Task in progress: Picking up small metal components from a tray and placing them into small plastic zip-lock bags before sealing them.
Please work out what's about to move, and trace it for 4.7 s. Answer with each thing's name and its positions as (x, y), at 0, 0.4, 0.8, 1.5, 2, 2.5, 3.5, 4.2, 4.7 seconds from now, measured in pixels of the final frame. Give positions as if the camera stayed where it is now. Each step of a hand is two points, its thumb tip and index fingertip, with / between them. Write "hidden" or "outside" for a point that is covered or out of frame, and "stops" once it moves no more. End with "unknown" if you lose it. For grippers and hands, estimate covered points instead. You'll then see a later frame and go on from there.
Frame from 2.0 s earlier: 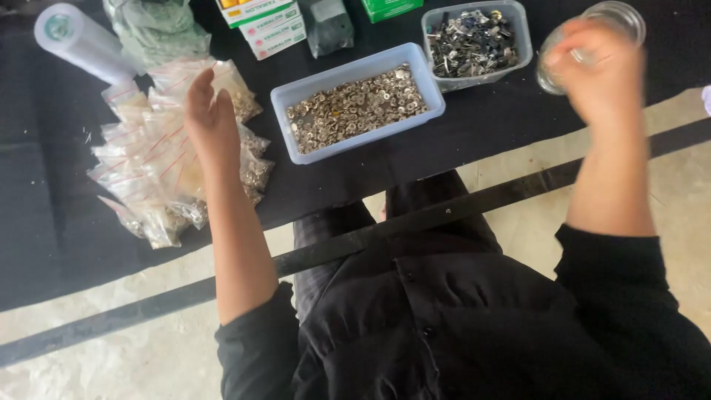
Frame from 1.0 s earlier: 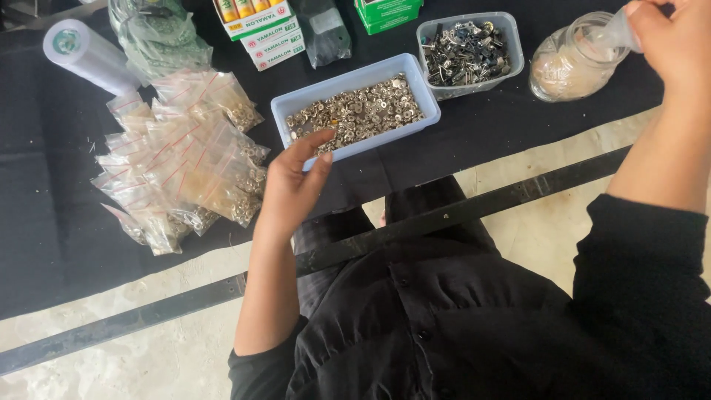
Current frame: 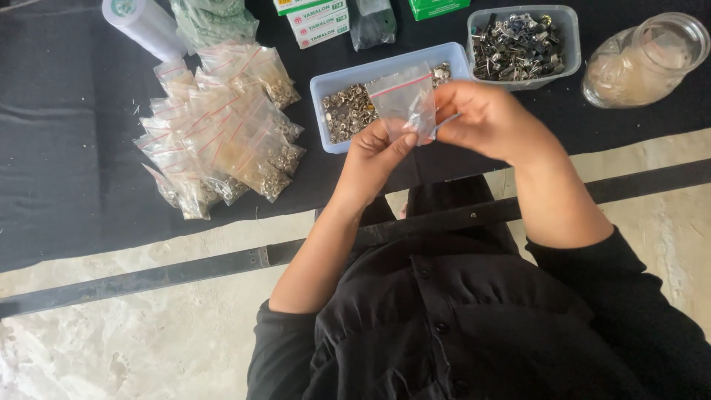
small clear zip-lock bag: (404, 104) (402, 118) (416, 133) (413, 156) (424, 165) (415, 203) (397, 200) (390, 202) (384, 190)
left hand: (419, 137)/(418, 131) (388, 124)/(404, 99) (410, 143)/(410, 138) (423, 160)/(422, 149) (424, 166)/(430, 153) (427, 222)/(442, 189) (415, 224)/(429, 188) (398, 222)/(406, 197) (383, 207)/(395, 162)
right hand: (429, 132)/(420, 109) (418, 152)/(420, 152) (450, 136)/(442, 120) (428, 165)/(417, 154) (434, 170)/(425, 168) (427, 225)/(424, 219) (400, 237)/(418, 222) (409, 206)/(391, 200) (369, 134)/(356, 123)

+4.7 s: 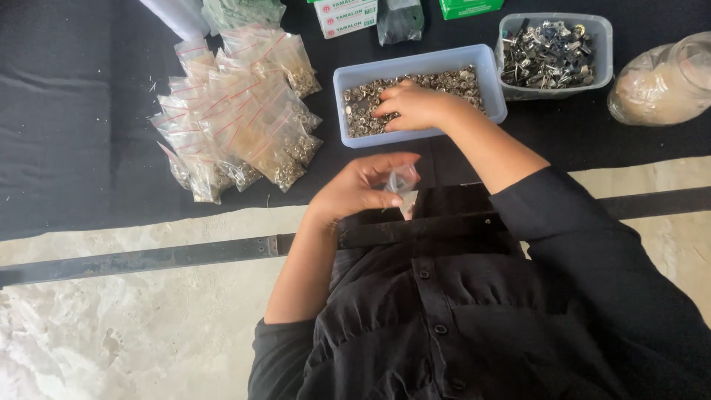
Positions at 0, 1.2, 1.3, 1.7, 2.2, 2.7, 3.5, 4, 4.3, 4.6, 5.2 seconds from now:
small clear zip-lock bag: (402, 186) (386, 86) stops
handful of small silver metal components: hidden hidden hidden (438, 87) (427, 77) (414, 63) (409, 64) (407, 65) (407, 66) (407, 65) (407, 59)
left hand: (400, 204)/(416, 158) (402, 98)/(390, 61) (404, 98)/(390, 60) (403, 99)/(390, 62) (405, 104)/(394, 66) (405, 101)/(399, 71) stops
right hand: (387, 129)/(374, 117) (452, 114)/(426, 93) (446, 115)/(424, 99) (430, 94)/(419, 84) (426, 72)/(420, 64) (410, 68)/(403, 61) (409, 77)/(394, 69) (408, 77)/(390, 66) (410, 79)/(392, 71) (409, 80)/(393, 71) (399, 76)/(389, 73)

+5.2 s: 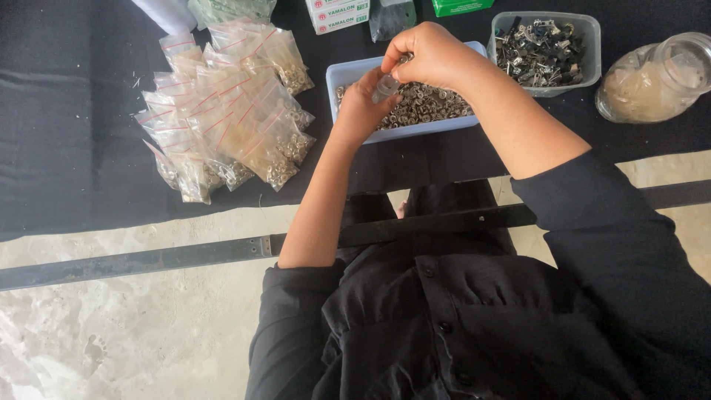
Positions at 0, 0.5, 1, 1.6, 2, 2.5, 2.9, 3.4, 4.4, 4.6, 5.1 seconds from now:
handful of small silver metal components: hidden hidden hidden hidden (428, 89) (432, 71) (409, 57) (405, 59) (398, 65) (393, 71) (391, 76)
right hand: (396, 76)/(386, 73) (396, 67)/(381, 74) (411, 62)/(384, 70) (413, 120)/(402, 109) (422, 95)/(414, 90) (431, 75)/(420, 65) (401, 72)/(393, 61) (400, 76)/(391, 74) (403, 74)/(381, 77) (401, 75)/(378, 74) (396, 68)/(372, 77)

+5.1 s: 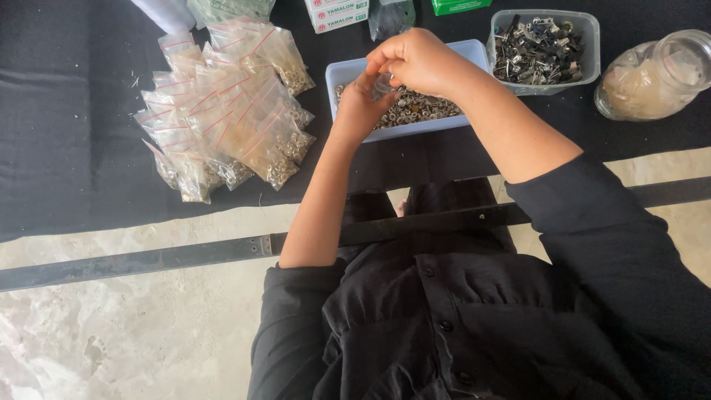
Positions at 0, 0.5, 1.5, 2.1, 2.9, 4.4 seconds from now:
small clear zip-lock bag: (380, 87) (380, 78) (415, 98) (420, 102) (359, 88) (252, 62)
left hand: (397, 94)/(387, 68) (394, 85)/(385, 59) (432, 120)/(436, 98) (427, 109)/(441, 88) (358, 78)/(362, 94) (387, 140)/(381, 104)
right hand: (395, 67)/(371, 77) (416, 56)/(391, 47) (424, 82)/(435, 82) (425, 83)/(435, 84) (460, 98)/(450, 85) (690, 32)/(688, 31)

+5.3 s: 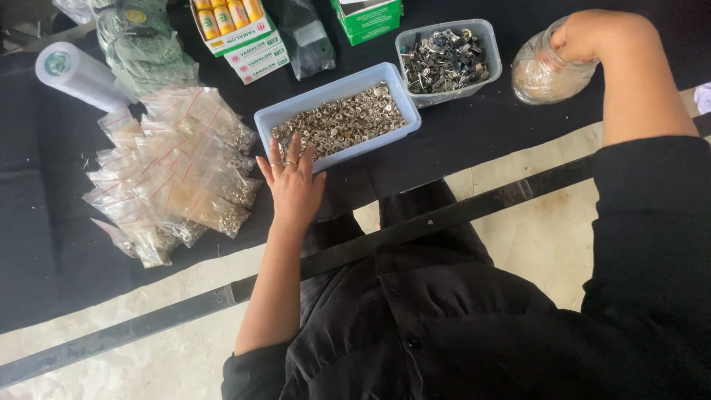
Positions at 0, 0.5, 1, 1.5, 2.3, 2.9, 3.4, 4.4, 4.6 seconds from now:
small clear zip-lock bag: hidden (572, 52) (575, 17) (376, 152) (364, 185) (366, 209) (368, 230) (262, 130) (278, 114)
left hand: (321, 175)/(311, 148) (320, 177)/(311, 149) (326, 174)/(308, 141) (348, 151)/(360, 128) (378, 181)/(372, 169) (377, 195)/(388, 187) (383, 252)/(398, 216) (275, 137)/(259, 111) (292, 119)/(274, 97)
right hand: (576, 58)/(575, 59) (571, 43)/(560, 45) (599, 9)/outside (401, 147)/(396, 138) (368, 181)/(362, 175) (382, 205)/(381, 211) (371, 251)/(383, 248) (361, 131)/(354, 120) (337, 147)/(337, 130)

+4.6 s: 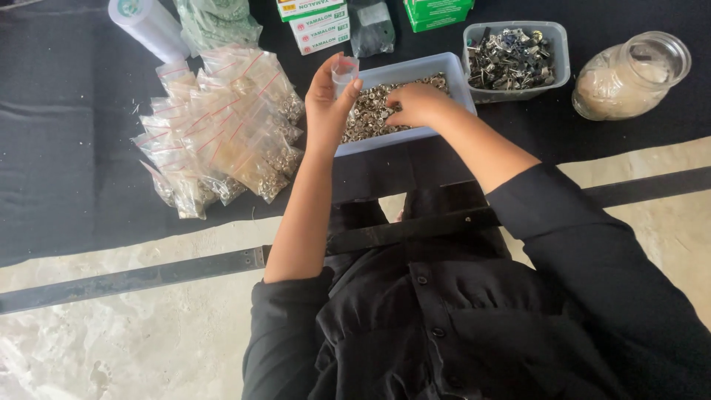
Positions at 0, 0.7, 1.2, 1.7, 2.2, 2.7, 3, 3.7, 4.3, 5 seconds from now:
small clear zip-lock bag: (344, 74) (357, 86) (359, 86) (362, 91) (366, 96) (373, 98) (372, 96) (377, 93) stops
handful of small silver metal components: hidden hidden (414, 109) (417, 108) (410, 90) (398, 74) (392, 67) (397, 57) stops
left hand: (358, 81)/(343, 57) (371, 92)/(359, 73) (372, 92)/(359, 72) (375, 97)/(363, 77) (382, 105)/(368, 81) (385, 109)/(373, 84) (385, 107)/(371, 82) (393, 100)/(379, 76) stops
right hand: (386, 123)/(387, 107) (421, 99)/(413, 84) (409, 128)/(406, 115) (405, 106)/(402, 98) (408, 79)/(404, 76) (394, 76)/(392, 70) (388, 80)/(379, 71) (395, 70)/(384, 66) (394, 71)/(382, 70) (392, 78)/(379, 76)

